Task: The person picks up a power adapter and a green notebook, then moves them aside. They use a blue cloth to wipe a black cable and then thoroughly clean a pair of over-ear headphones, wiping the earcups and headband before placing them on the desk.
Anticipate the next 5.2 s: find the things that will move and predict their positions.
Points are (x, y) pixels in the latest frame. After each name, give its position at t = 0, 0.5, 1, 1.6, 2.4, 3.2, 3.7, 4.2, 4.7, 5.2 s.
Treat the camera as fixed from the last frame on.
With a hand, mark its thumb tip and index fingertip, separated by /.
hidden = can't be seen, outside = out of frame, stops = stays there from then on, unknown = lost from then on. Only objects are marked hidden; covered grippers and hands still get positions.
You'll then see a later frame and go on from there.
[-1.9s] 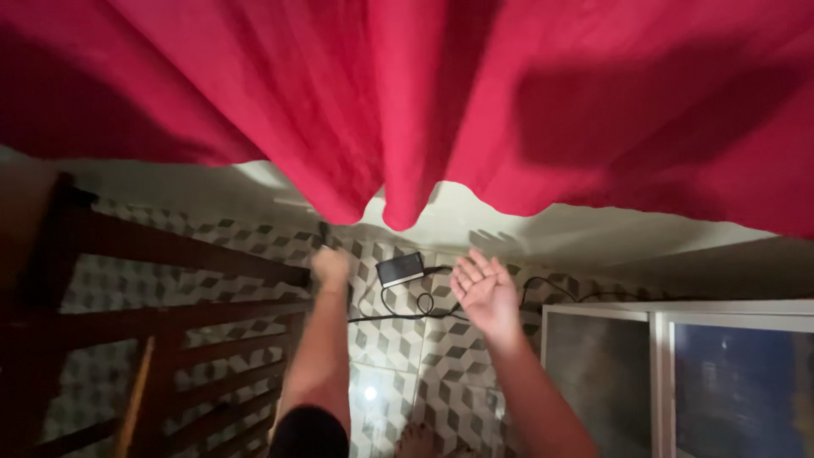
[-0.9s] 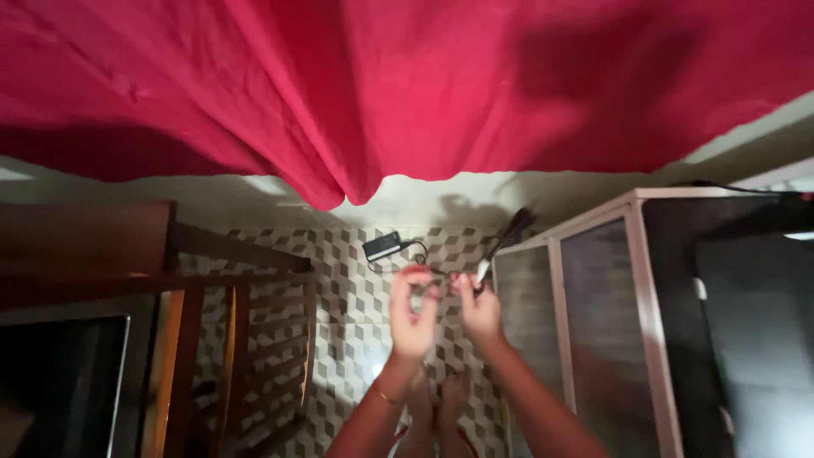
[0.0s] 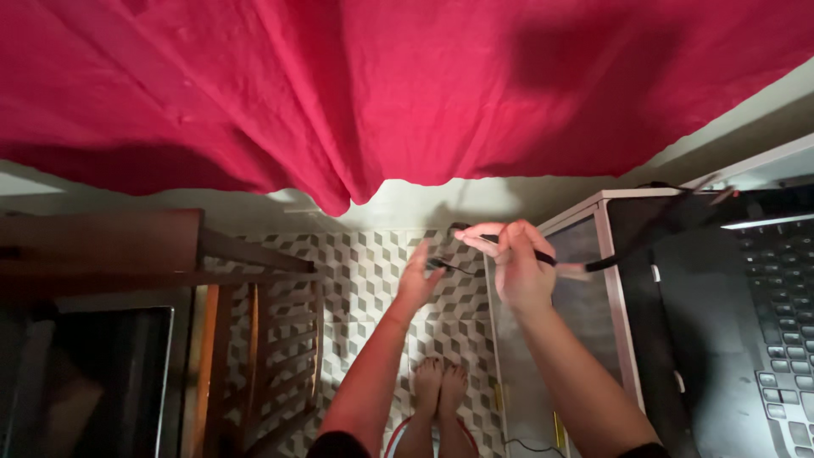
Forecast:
black power adapter with cables: (434, 265) (442, 299) (367, 273) (393, 338) (403, 361) (477, 293) (485, 316) (524, 369) outside (552, 454)
left hand: (439, 269)/(426, 243) (430, 253)/(429, 247) (364, 232)/(366, 226) (381, 232)/(379, 221) unknown
right hand: (519, 225)/(505, 250) (623, 238)/(596, 257) (650, 248)/(596, 222) (514, 258)/(472, 244) (421, 301)/(424, 281) (512, 275)/(516, 259) (535, 316)/(537, 299) (571, 356)/(576, 342) (617, 416)/(625, 399) (598, 432)/(593, 404)

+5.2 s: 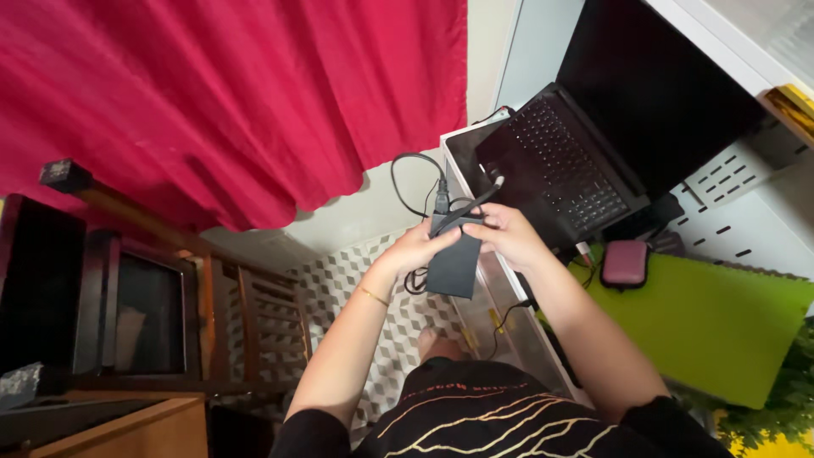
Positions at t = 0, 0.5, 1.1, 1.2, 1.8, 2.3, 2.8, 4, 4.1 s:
black power adapter with cables: (454, 257) (441, 245) (402, 187) (397, 175) (417, 199) (420, 195) (417, 207) (387, 193) (393, 194)
left hand: (457, 232)/(461, 224) (443, 236)/(450, 218) (406, 180)/(400, 161) (402, 170)/(394, 151) (422, 195)/(416, 178) (425, 192)/(418, 176) (421, 203)/(415, 187) (385, 190)/(381, 170) (391, 193)/(387, 167)
right hand: (470, 226)/(464, 217) (448, 211)/(442, 202) (512, 170)/(509, 170) (517, 169)/(516, 167) (514, 147)/(520, 147) (519, 156)/(524, 157) (515, 152)/(520, 152) (463, 150)/(454, 156) (462, 155)/(452, 161)

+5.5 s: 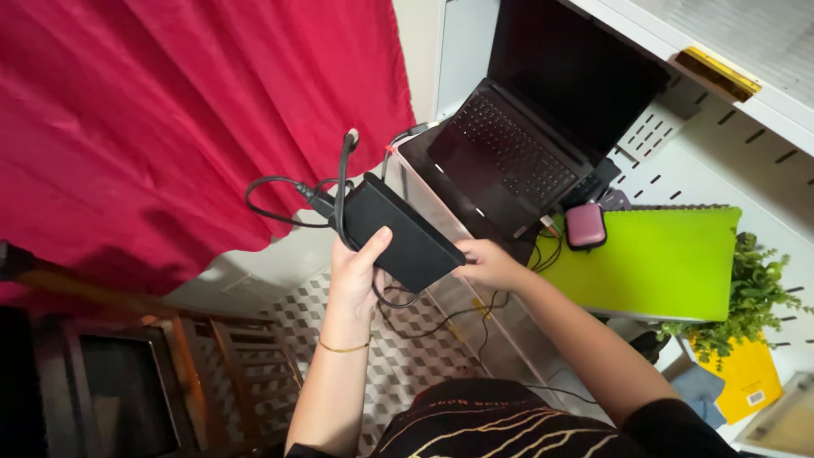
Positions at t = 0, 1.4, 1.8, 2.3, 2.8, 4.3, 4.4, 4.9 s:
black power adapter with cables: (401, 235) (496, 323) (569, 337) (599, 330) (618, 325) (694, 251) (697, 249) (703, 189)
left hand: (385, 230)/(378, 204) (502, 320)/(492, 285) (576, 343)/(570, 290) (611, 324)/(588, 264) (630, 320)/(605, 264) (693, 234)/(665, 199) (687, 233)/(662, 198) (669, 230)/(659, 202)
right hand: (454, 272)/(448, 265) (700, 226)/(626, 193) (647, 248)/(596, 223) (653, 257)/(617, 253) (642, 281)/(629, 254) (695, 288)/(711, 231) (701, 286)/(720, 231) (729, 241)/(759, 198)

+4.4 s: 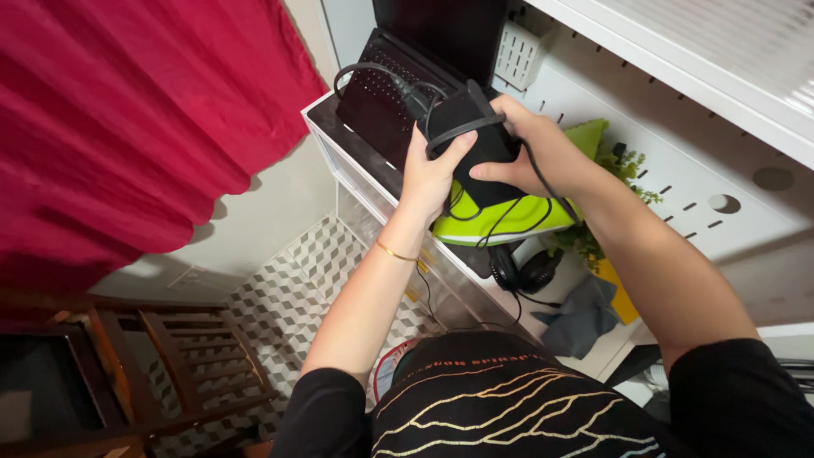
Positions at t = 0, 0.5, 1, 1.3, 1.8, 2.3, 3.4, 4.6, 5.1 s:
black power adapter with cables: (476, 146) (490, 101) (468, 118) (458, 136) (465, 151) (509, 118) (514, 144) (478, 178) (471, 185)
left hand: (469, 135)/(453, 111) (488, 146)/(485, 126) (512, 196)/(438, 117) (481, 175)/(432, 120) (462, 159)/(459, 148) (498, 131)/(510, 120) (502, 136)/(522, 139) (465, 182)/(482, 173) (465, 190)/(475, 171)
right hand: (477, 174)/(480, 125) (494, 134)/(504, 93) (465, 135)/(483, 100) (455, 143)/(470, 120) (469, 153)/(476, 128) (495, 157)/(522, 94) (537, 130)/(525, 130) (507, 160)/(502, 168) (494, 165)/(489, 161)

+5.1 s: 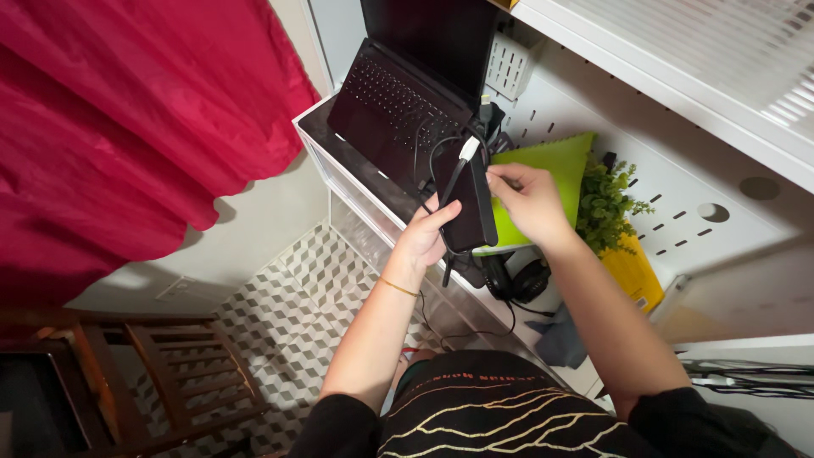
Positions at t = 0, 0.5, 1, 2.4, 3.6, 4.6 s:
black power adapter with cables: (464, 198) (435, 190) (430, 194) (405, 203) (391, 212) (401, 237)
green spiral notebook: (541, 184) (541, 184) (519, 190) (533, 169) (531, 178) (536, 303)
small pink zip case: (470, 166) (470, 166) (470, 166) (467, 176) hidden (458, 196)
left hand: (458, 203)/(468, 184) (427, 195)/(432, 176) (422, 199)/(427, 180) (398, 203)/(401, 191) (384, 215)/(386, 203) (397, 240)/(401, 230)
right hand: (487, 178)/(483, 174) (543, 240)/(535, 243) (498, 241)/(499, 236) (535, 204)/(541, 199) (554, 203)/(553, 201) (571, 280)/(575, 264)

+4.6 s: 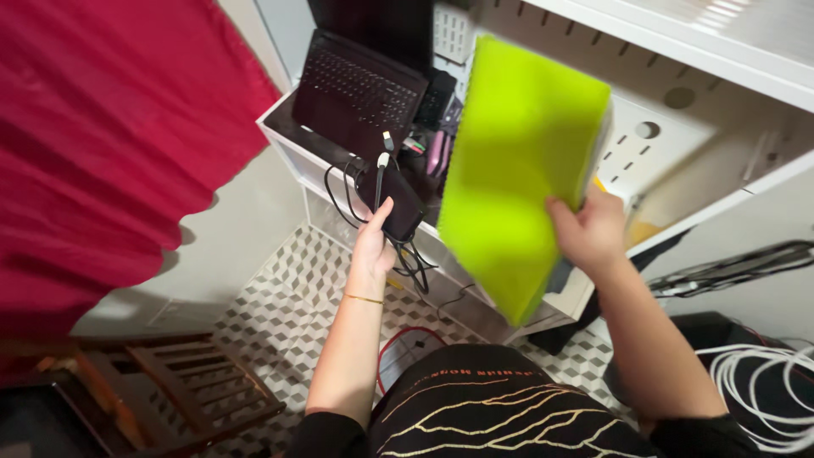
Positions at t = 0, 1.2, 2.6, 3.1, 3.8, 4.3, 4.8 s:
black power adapter with cables: (392, 201) (449, 201) (434, 210) (436, 207) (419, 210) (399, 206) (472, 205)
green spiral notebook: (524, 172) (651, 242) (640, 193) (644, 199) (646, 212) stops
left hand: (389, 203)/(391, 195) (445, 204)/(444, 192) (433, 206)/(431, 201) (434, 204)/(432, 200) (416, 210)/(417, 206) (395, 205)/(400, 200) (468, 211)/(473, 195)
right hand: (554, 199)/(555, 186) (678, 260)/(695, 233) (633, 222)/(648, 215) (620, 227)/(625, 222) (577, 256)/(590, 258) (551, 275)/(550, 278) (552, 223)/(584, 204)

